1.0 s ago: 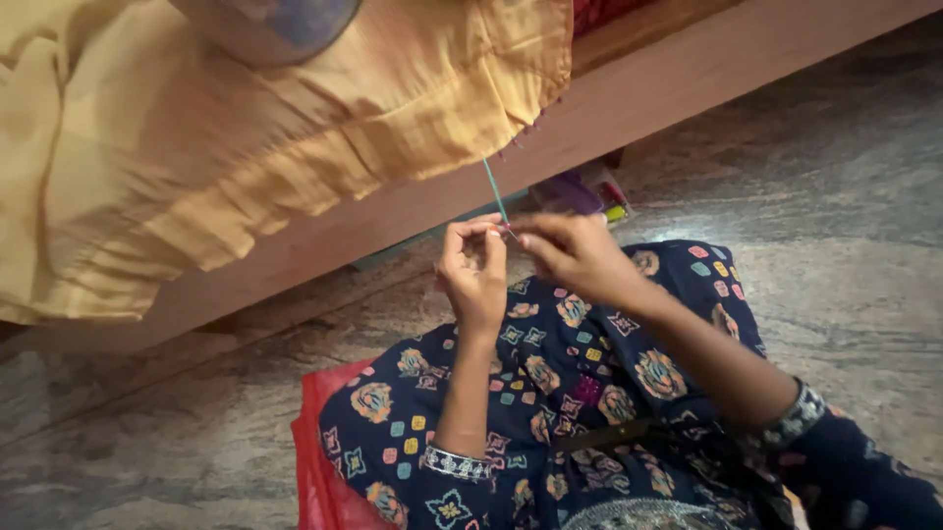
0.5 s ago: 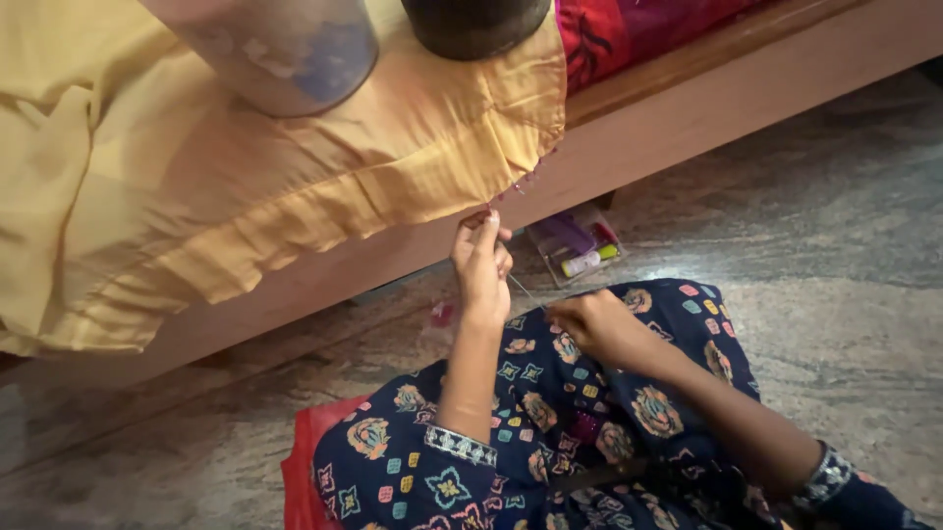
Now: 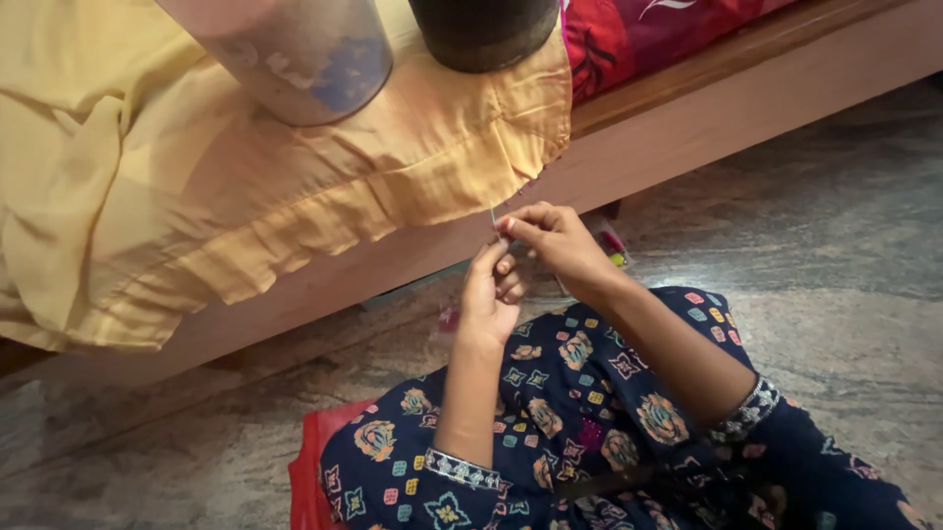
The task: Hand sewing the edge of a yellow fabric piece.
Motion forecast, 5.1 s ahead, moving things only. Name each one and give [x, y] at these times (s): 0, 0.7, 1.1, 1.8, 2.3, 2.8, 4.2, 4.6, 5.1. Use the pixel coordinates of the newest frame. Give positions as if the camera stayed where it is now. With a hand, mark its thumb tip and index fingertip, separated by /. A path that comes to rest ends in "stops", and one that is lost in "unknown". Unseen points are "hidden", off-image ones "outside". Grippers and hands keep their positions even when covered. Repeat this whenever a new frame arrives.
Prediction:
needle with teal thread: [498, 236] [528, 318] [595, 348] [626, 328] [625, 323] [611, 321] [538, 322] [517, 242] [499, 227]
left hand: [501, 236]/[506, 233] [512, 306]/[513, 293] [475, 359]/[474, 351] [507, 325]/[514, 319] [509, 315]/[525, 311] [490, 311]/[517, 294] [527, 322]/[524, 288] [483, 237]/[476, 220] [476, 212]/[485, 211]
right hand: [509, 225]/[497, 226] [540, 315]/[526, 325] [606, 367]/[602, 386] [663, 354]/[661, 341] [669, 327]/[668, 324] [640, 333]/[645, 339] [545, 323]/[544, 315] [531, 251]/[527, 243] [508, 235]/[504, 228]

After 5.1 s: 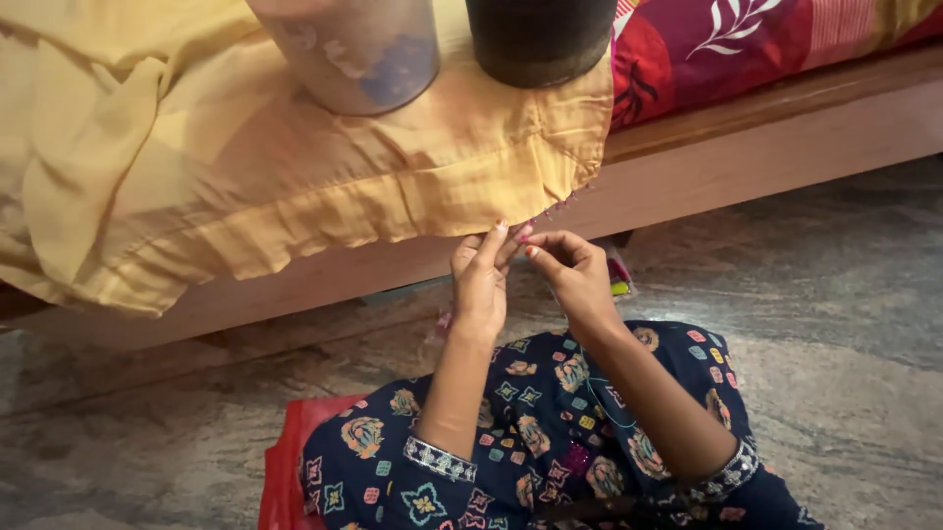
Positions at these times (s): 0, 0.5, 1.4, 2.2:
needle with teal thread: [522, 241] [520, 238] [517, 231] [514, 223]
right hand: [529, 250]/[526, 243] [526, 243]/[521, 238] [525, 236]/[522, 231] [521, 216]/[525, 200]

